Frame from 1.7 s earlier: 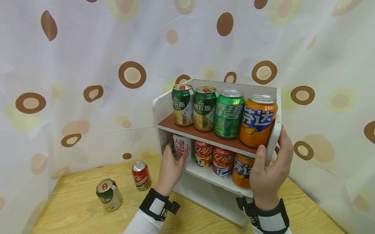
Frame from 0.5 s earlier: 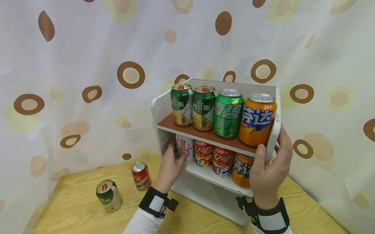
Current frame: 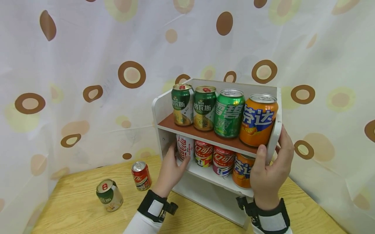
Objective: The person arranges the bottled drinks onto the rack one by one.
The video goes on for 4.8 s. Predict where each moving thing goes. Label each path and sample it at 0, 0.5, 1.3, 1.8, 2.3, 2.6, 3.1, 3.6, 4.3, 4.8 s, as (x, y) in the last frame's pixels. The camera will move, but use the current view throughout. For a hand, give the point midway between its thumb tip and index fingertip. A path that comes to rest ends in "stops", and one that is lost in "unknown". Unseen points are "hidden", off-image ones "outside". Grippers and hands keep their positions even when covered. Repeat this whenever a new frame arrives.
red Coca-Cola can: (141, 176) (141, 176) (141, 176) (141, 174) (141, 174) (141, 174) (146, 178) (156, 181) (180, 185) (186, 184)
left hand: (187, 147) (170, 154) (148, 163) (147, 168) (147, 168) (147, 169) (151, 172) (162, 174) (185, 178) (190, 176)

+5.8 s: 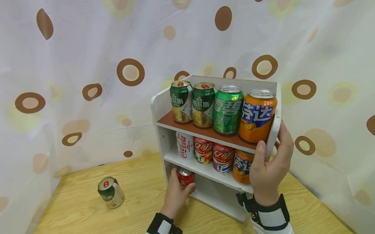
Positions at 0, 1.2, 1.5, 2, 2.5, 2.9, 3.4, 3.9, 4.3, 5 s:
red Coca-Cola can: (186, 179) (187, 181) (187, 180) (189, 180) (190, 180) (190, 180) (191, 180) (195, 182) (202, 185) (221, 193)
left hand: (191, 172) (189, 177) (190, 178) (193, 178) (194, 176) (194, 177) (194, 177) (198, 178) (204, 180) (222, 186)

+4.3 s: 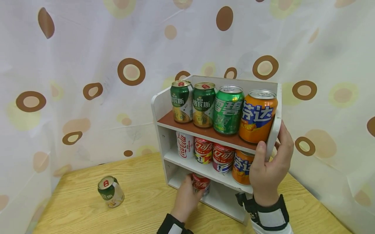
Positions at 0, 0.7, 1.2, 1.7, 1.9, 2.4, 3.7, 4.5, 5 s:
red Coca-Cola can: (202, 185) (221, 193) (231, 196) (232, 197) (233, 198) (235, 199) (235, 202) stops
left hand: (204, 180) (222, 186) (232, 189) (235, 191) (235, 192) (238, 192) (182, 183) (123, 176) (116, 181)

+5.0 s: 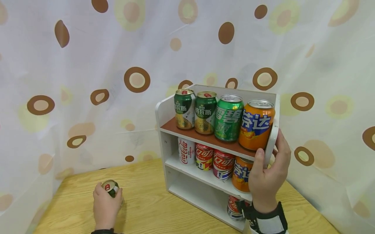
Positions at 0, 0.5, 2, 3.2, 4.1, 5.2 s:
green and gold kvass can: (112, 191) (112, 191) (115, 191) (168, 185) (184, 185) (184, 181)
left hand: (117, 185) (118, 185) (123, 181) (177, 178) (191, 179) (192, 174)

